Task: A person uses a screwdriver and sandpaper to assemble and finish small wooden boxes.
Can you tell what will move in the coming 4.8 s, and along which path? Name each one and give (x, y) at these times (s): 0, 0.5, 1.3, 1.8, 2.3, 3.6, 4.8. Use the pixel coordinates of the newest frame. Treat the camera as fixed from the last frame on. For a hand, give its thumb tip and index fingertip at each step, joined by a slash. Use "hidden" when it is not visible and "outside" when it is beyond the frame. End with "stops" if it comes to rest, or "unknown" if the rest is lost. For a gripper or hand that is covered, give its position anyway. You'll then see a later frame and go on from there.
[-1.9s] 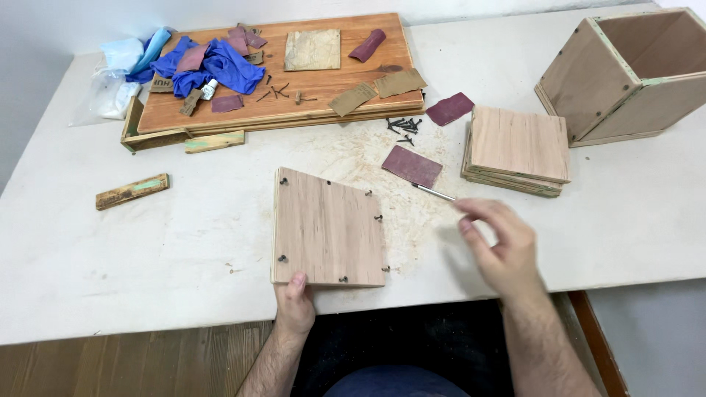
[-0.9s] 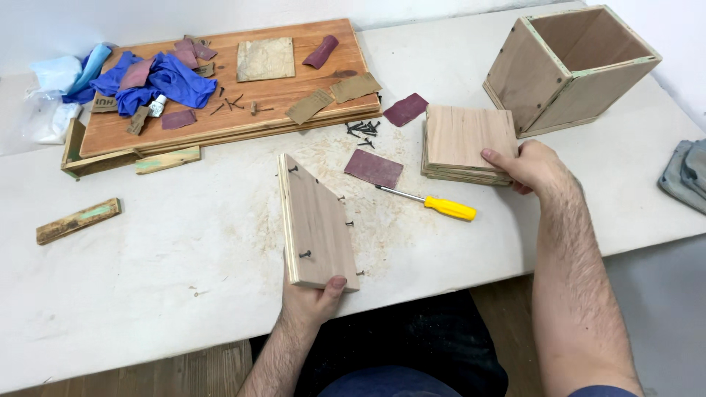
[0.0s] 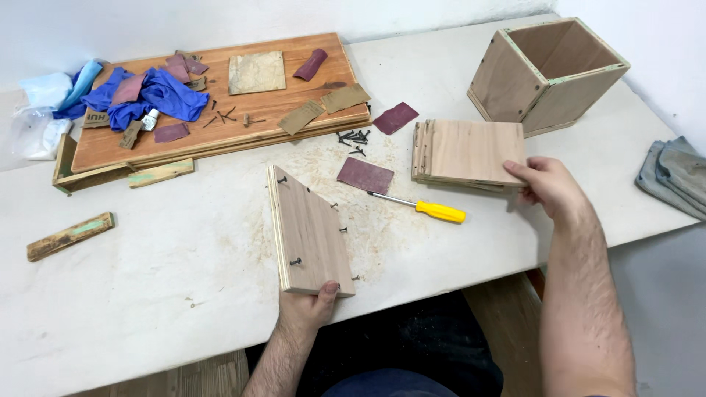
plywood panel with protruding screws: (309, 234) (310, 235) (311, 236) (312, 235) (313, 233) (317, 248) (323, 244)
plain plywood panel: (477, 151) (566, 182) (526, 183) (518, 185) stops
plywood panel with drilled holes: (425, 151) (425, 151) (425, 151) (425, 151) (460, 143) (184, 203) (219, 244)
left hand: (334, 282)/(314, 249) (334, 283)/(311, 248) (332, 284)/(306, 244) (332, 284)/(305, 244) (336, 284)/(312, 250) (361, 277)/(305, 220) (209, 237)/(211, 212)
right hand: (500, 167)/(518, 181) (605, 195)/(613, 200) (558, 195)/(559, 206) (531, 185)/(565, 204) (460, 165)/(488, 180) (244, 180)/(235, 182) (272, 169)/(259, 163)

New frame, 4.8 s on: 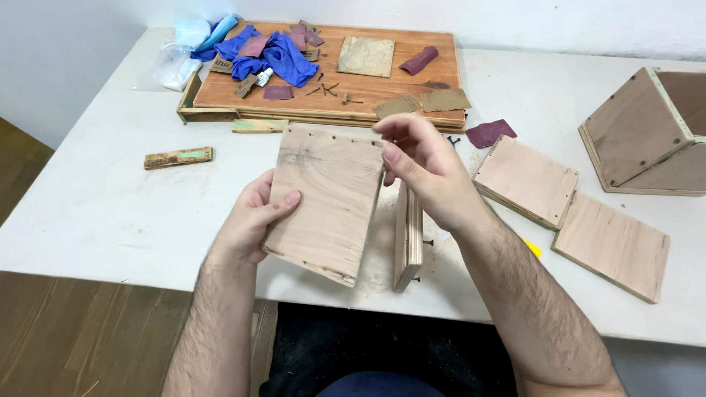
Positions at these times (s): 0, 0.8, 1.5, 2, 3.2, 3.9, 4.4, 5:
plywood panel with protruding screws: (408, 234) (407, 220) (415, 213) (416, 213) (414, 210) (418, 210) stops
plywood panel with drilled holes: (325, 202) (350, 207) (356, 199) (355, 197) (347, 201) (350, 201) (355, 201) (347, 225)
left hand: (301, 194)/(305, 173) (326, 199)/(329, 186) (333, 188)/(333, 178) (334, 186)/(331, 175) (328, 188)/(322, 177) (332, 186)/(330, 172) (339, 190)/(341, 179) (337, 197)/(353, 188)
right hand: (386, 148)/(371, 140) (404, 197)/(420, 157) (418, 197)/(431, 152) (419, 198)/(431, 151) (415, 198)/(428, 155) (416, 201)/(434, 155) (419, 201)/(438, 162) (425, 206)/(439, 164)

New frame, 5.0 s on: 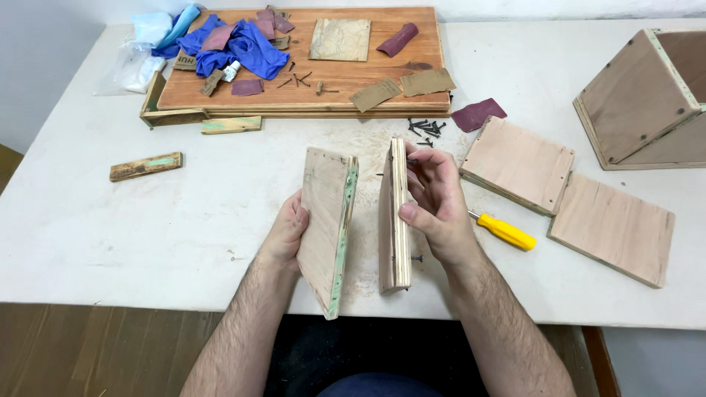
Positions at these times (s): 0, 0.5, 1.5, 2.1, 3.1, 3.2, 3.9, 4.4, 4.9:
plywood panel with drilled holes: (328, 228) (330, 233) (339, 201) (340, 204) (333, 204) stops
left hand: (308, 203)/(328, 189) (305, 208)/(329, 193) (315, 191)/(322, 184) (315, 197)/(318, 184) (303, 192)/(305, 176) (302, 191)/(303, 176) (298, 186)/(298, 172) stops

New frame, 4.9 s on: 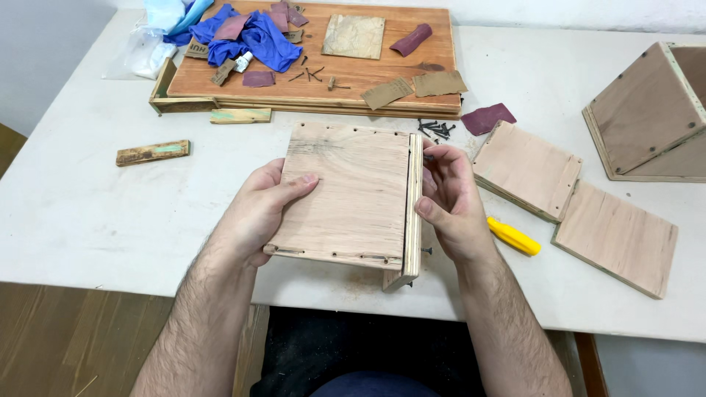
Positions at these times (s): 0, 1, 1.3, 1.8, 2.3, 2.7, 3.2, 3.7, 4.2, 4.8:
yellow-handled screwdriver: (495, 227) (495, 227) (495, 227) (495, 227) (495, 227) (489, 223) (537, 253) (533, 275) (535, 277) (527, 282)
left hand: (310, 174)/(314, 164) (311, 176)/(315, 167) (321, 175)/(319, 167) (325, 168)/(315, 161) (330, 168)/(322, 161) (326, 173)/(328, 163) stops
right hand: (412, 204)/(430, 153) (405, 219)/(409, 137) (407, 220)/(411, 136) (399, 215)/(422, 127) (444, 263)/(456, 223) (496, 243)/(507, 228) (555, 271)/(562, 243) (560, 295)/(563, 267) (562, 298)/(561, 272) (550, 310)/(568, 284)

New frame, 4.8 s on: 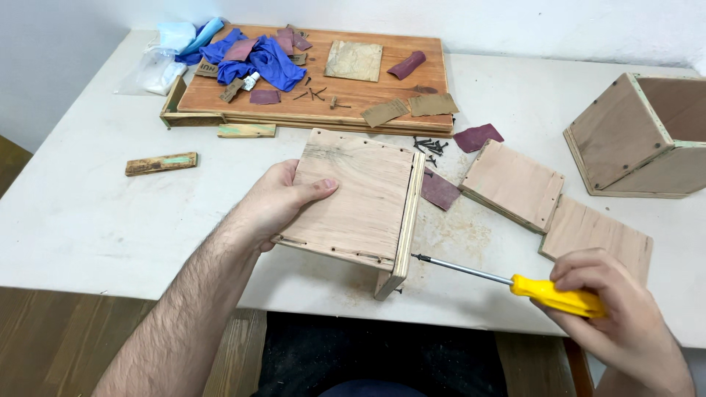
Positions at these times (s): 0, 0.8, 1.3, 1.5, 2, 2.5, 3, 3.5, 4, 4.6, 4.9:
right hand: (540, 311)/(556, 286) (552, 305)/(564, 272) (550, 311)/(566, 274) (547, 299)/(543, 275) (554, 305)/(552, 281) (552, 312)/(551, 282) (555, 307)/(561, 277) (551, 307)/(562, 277) (555, 313)/(574, 280) (566, 297)/(555, 282) (553, 308)/(566, 279)

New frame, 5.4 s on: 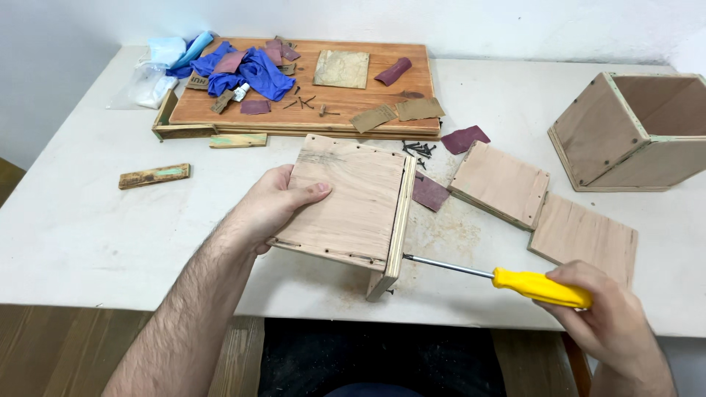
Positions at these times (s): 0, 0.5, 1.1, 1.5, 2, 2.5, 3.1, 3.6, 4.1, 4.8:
yellow-handled screwdriver: (502, 278) (488, 291) (490, 286) (531, 225) (505, 220) (499, 220) (496, 224) (497, 222) (498, 216) (497, 216)
right hand: (541, 303)/(554, 273) (528, 317)/(521, 306) (524, 287)/(504, 291) (562, 241)/(558, 228) (526, 238)/(528, 218) (514, 249)/(532, 226) (522, 233)/(503, 232) (510, 249)/(537, 223) (536, 224)/(522, 217) (517, 239)/(519, 220)

